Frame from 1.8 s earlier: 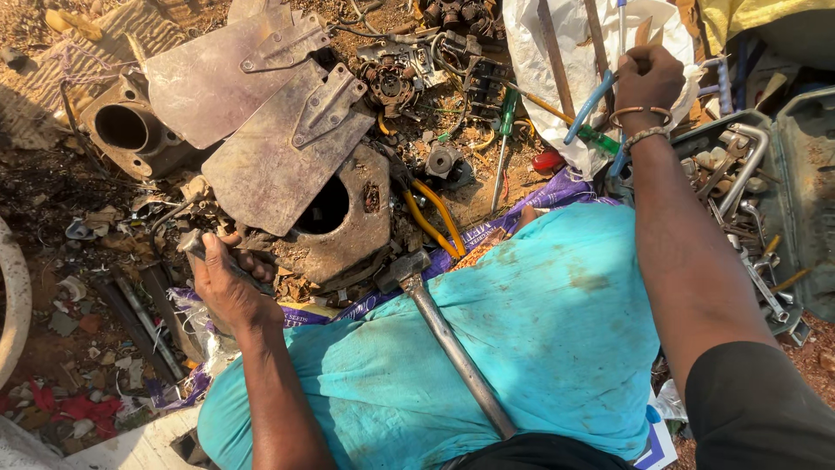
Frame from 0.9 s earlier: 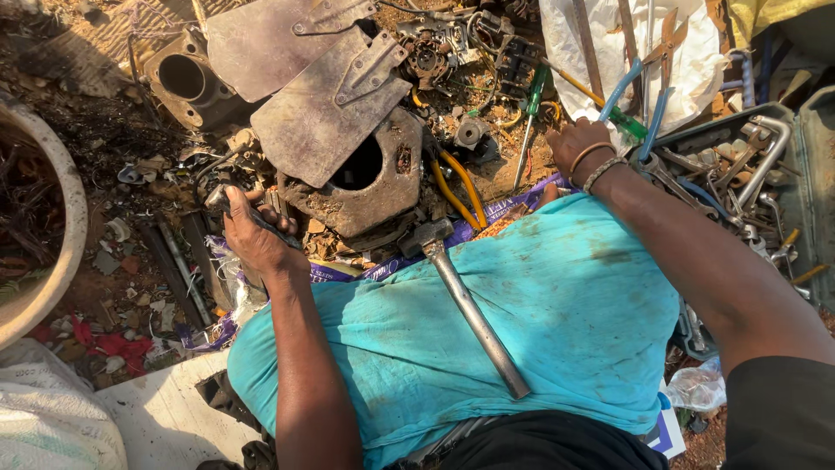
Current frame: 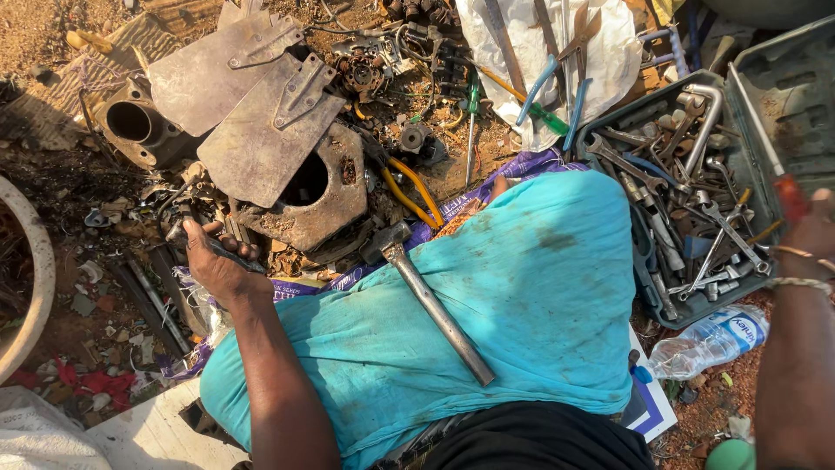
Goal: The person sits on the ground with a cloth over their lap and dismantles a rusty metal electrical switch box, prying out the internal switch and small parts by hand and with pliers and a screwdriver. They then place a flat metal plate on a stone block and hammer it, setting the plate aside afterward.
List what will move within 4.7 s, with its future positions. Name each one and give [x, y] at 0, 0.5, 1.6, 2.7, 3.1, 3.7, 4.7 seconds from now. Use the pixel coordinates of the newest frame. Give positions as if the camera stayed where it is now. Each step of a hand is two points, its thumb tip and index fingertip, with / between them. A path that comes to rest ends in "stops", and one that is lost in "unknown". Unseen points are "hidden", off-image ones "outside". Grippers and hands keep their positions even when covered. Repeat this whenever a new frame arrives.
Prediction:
steel chisel: [211, 245] [213, 237] [197, 228] [189, 233] [191, 226] [194, 225] [207, 238]
green-handled screwdriver with yellow shaft: [524, 101] [511, 87] [328, 189] [321, 203] [336, 208] [345, 98] [412, 128]
red-handled screwdriver: [778, 167] [742, 191] hidden hidden hidden hidden hidden
left hand: [180, 227]/[214, 227] [185, 215]/[216, 219] [176, 216]/[211, 217] [169, 218]/[205, 218] [172, 214]/[208, 215] [178, 210]/[214, 213] [178, 229]/[194, 214]
right hand: [776, 197]/[782, 191] [539, 118]/[548, 104] [384, 178]/[391, 166] [372, 177]/[394, 174] [385, 180]/[408, 176] [397, 91]/[402, 79] [308, 71]/[339, 31]

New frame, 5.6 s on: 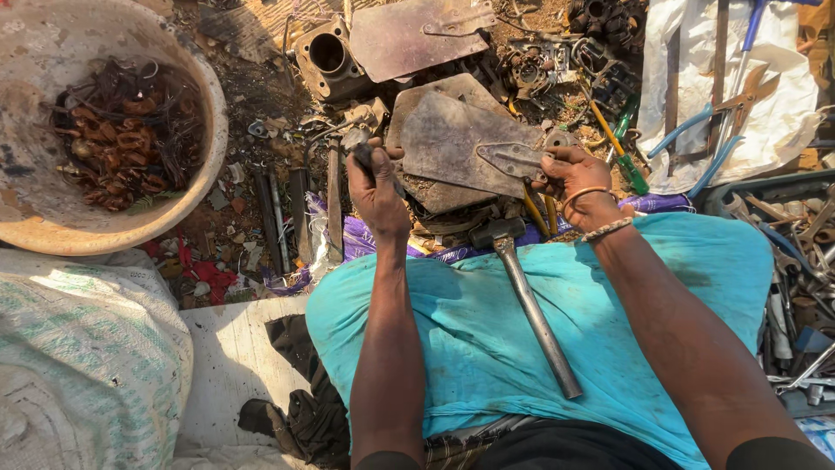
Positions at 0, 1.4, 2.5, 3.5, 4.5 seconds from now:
steel chisel: [373, 167] [476, 125] [505, 132] [508, 128] [525, 125]
metal-handled hammer: [531, 305] [531, 305] [531, 305] [531, 305] [761, 214]
left hand: [375, 153]/[380, 144] [494, 142]/[488, 116] [503, 146]/[505, 115] [507, 144]/[506, 118] [523, 144]/[521, 118]
right hand: [545, 151]/[543, 144] [508, 200]/[496, 151] [532, 190]/[505, 150] [514, 205]/[521, 152] [711, 241]/[711, 216]

